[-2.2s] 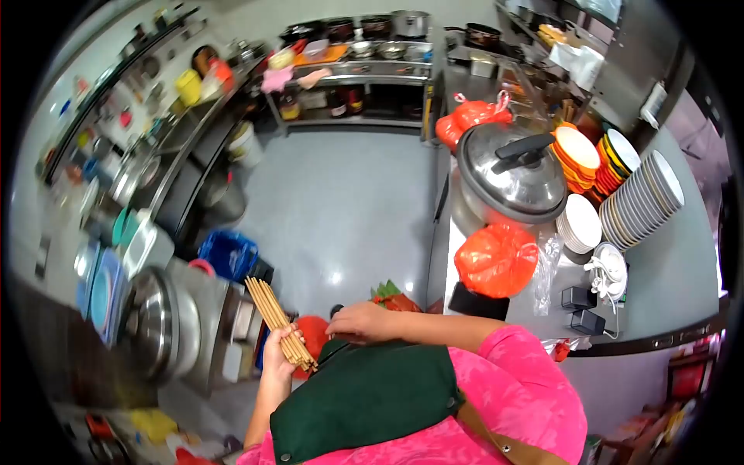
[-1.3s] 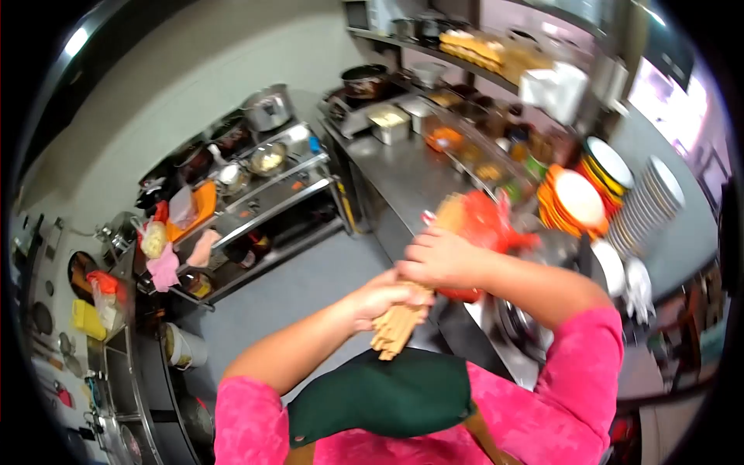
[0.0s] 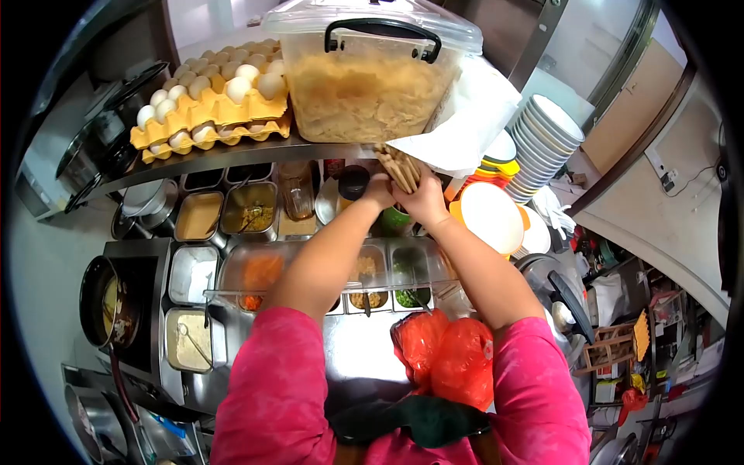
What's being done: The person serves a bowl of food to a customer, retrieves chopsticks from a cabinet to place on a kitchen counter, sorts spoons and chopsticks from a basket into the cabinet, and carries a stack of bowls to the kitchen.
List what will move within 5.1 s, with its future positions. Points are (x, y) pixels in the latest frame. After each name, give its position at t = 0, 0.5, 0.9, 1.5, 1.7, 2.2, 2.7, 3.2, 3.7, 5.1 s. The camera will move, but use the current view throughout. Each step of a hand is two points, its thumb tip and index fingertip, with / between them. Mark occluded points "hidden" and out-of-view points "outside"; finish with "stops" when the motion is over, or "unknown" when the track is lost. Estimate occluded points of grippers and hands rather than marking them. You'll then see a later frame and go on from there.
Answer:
bundle of wooden chopsticks: (399, 170) (399, 180) (405, 191) (415, 193) (415, 193) (415, 193) (415, 193) (415, 193) (415, 193) hidden
left hand: (405, 190)/(405, 176) (391, 183)/(394, 179) (393, 228)/(385, 230) (396, 234)/(387, 236) (376, 238)/(375, 234) (389, 203)/(392, 199) (412, 167)/(404, 160) (422, 208)/(413, 191) unknown
right hand: (396, 187)/(408, 163) (393, 196)/(397, 181) (399, 194)/(405, 187) (430, 230)/(440, 204) (463, 253)/(466, 231) (493, 311)/(497, 287) (526, 374)/(533, 359) (529, 447)/(534, 438) outside (625, 296)/(626, 297)

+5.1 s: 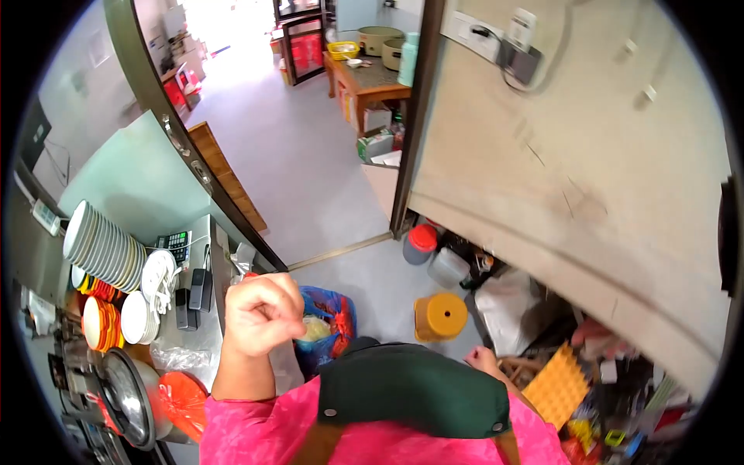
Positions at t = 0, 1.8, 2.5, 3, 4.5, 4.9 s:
small bunch of soup spoons: hidden (338, 37) (346, 41) (347, 44) (330, 15) outside
left hand: (294, 336)/(291, 327) (250, 94)/(249, 97) (266, 80)/(265, 81) (295, 49)/(295, 50) (330, 25)/(331, 28) (323, 9)/(323, 11)
right hand: (463, 358)/(471, 358) (323, 66)/(325, 66) (348, 53)/(352, 53) (349, 55)/(351, 56) (325, 27)/(323, 29) (323, 17)/(324, 18)

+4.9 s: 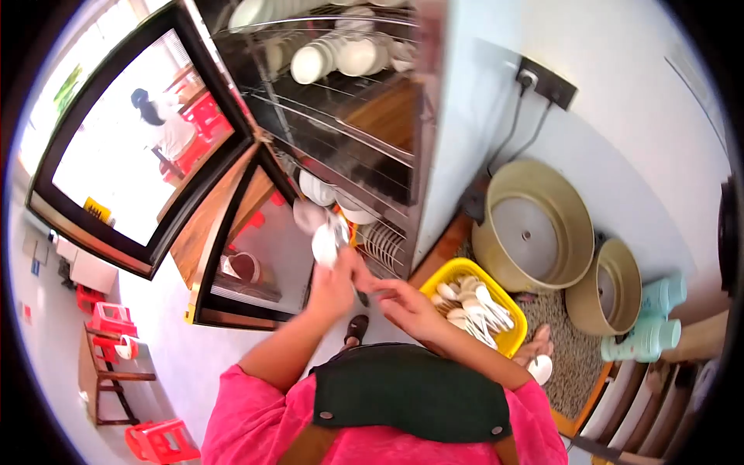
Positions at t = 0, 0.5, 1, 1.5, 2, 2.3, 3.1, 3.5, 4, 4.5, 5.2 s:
small bunch of soup spoons: (325, 238) (396, 50) (440, 45) hidden hidden hidden hidden hidden hidden hidden hidden
large white plastic spoon: (492, 305) (492, 305) (492, 305) (492, 305) (492, 305) (492, 305) (492, 305) (492, 305) (492, 305) (386, 289) (271, 312)
left hand: (350, 248)/(362, 267) (389, 60)/(386, 57) (460, 48)/(462, 43) (453, 59)/(455, 55) (379, 44)/(381, 41) (316, 84)/(317, 80) (377, 287)/(386, 281) (391, 306)/(399, 301) (390, 329)/(393, 324) (318, 320)/(317, 308) (204, 343)/(196, 336)
right hand: (385, 305)/(378, 289) (392, 299)/(393, 294) (412, 324)/(410, 323) (407, 339)/(408, 338) (469, 345)/(469, 345) (483, 330)/(480, 327) (488, 327)/(487, 323) (491, 327)/(491, 326) (486, 352)/(490, 352) (404, 323)/(396, 311) (262, 342)/(257, 326)

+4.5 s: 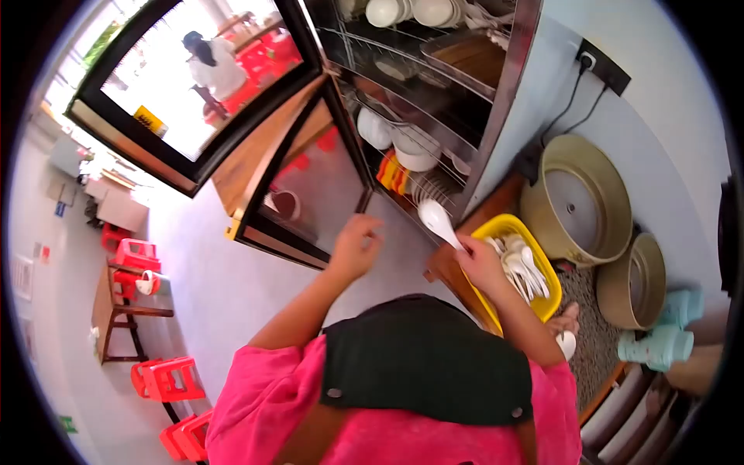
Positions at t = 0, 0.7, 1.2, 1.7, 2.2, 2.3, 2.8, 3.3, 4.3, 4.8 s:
large white plastic spoon: (443, 226) (332, 231) (348, 256) (264, 302) (200, 344) (193, 342) (143, 332) (119, 324) (107, 288) (105, 293)
left hand: (379, 240)/(382, 227) (253, 253)/(247, 244) (228, 288)/(222, 281) (210, 371)/(206, 369) (197, 417)/(196, 416) (191, 408)/(191, 408) (194, 409)/(197, 411) (162, 399)/(164, 401) (98, 326)/(100, 329) (85, 323)/(85, 323)
right hand: (462, 254)/(455, 242) (323, 250)/(320, 235) (338, 279)/(337, 279) (260, 321)/(256, 321) (190, 355)/(192, 353) (181, 351)/(183, 350) (137, 337)/(141, 335) (114, 328)/(116, 327) (98, 297)/(99, 296) (96, 303)/(98, 302)

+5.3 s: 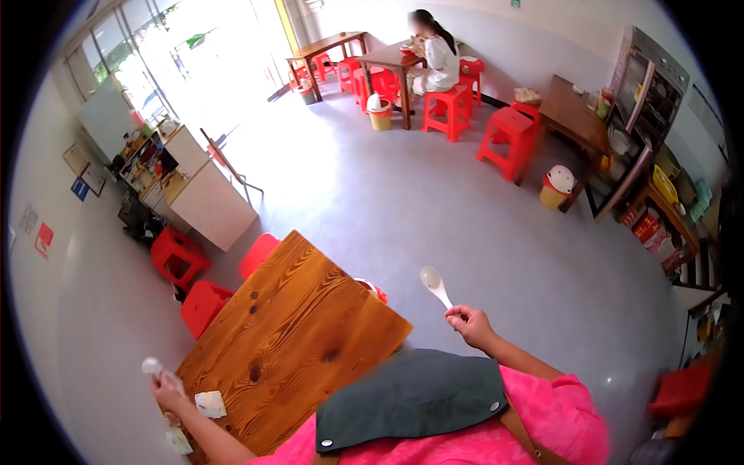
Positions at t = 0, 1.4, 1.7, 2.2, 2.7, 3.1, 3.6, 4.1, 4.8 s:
large white plastic spoon: (438, 289) (653, 234) (667, 240) (682, 219) (665, 176) (643, 140) (622, 125) hidden hidden
white paper tissue: (155, 369) (643, 219) (664, 235) (668, 209) (667, 180) (647, 144) (627, 130) (624, 130) hidden
handful of white soup spoons: hidden hidden hidden (663, 189) (663, 189) (663, 189) (661, 187) (657, 168) hidden
left hand: (161, 373)/(155, 371) (641, 220)/(641, 220) (666, 237)/(662, 238) (671, 210)/(667, 210) (667, 177)/(667, 181) (644, 139)/(643, 140) (624, 126)/(622, 126) (621, 127)/(618, 126) (628, 168)/(626, 170)
right hand: (448, 319)/(447, 318) (652, 251)/(651, 245) (667, 252)/(668, 247) (683, 229)/(684, 226) (677, 190)/(677, 188) (666, 190)/(666, 188) (662, 190)/(660, 188) (659, 170)/(656, 167) (613, 128)/(611, 127)

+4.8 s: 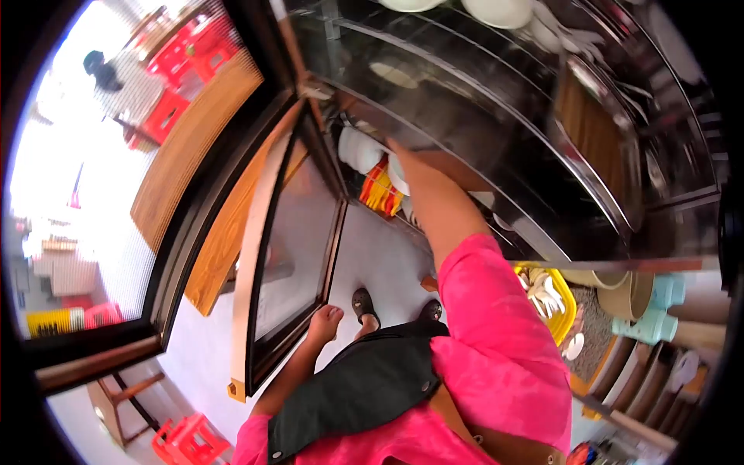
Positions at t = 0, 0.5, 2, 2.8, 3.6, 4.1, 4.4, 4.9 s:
white paper tissue: hidden hidden (521, 310) hidden (542, 322) (434, 311) hidden hidden
large bunch of white soup spoons: (543, 293) (543, 293) (540, 295) (587, 318) (558, 327) (497, 302) (390, 206) hidden
left hand: (342, 312)/(338, 311) (383, 301)/(375, 298) (536, 301)/(530, 295) (542, 281)/(538, 266) (556, 310)/(555, 301) (461, 314)/(461, 309) (327, 333)/(332, 331) (309, 343)/(309, 341)
right hand: (384, 145)/(387, 135) (519, 315)/(523, 306) (537, 309)/(547, 297) (581, 317)/(588, 312) (558, 336)/(554, 324) (497, 337)/(491, 311) (407, 230)/(415, 191) (399, 131)/(409, 124)

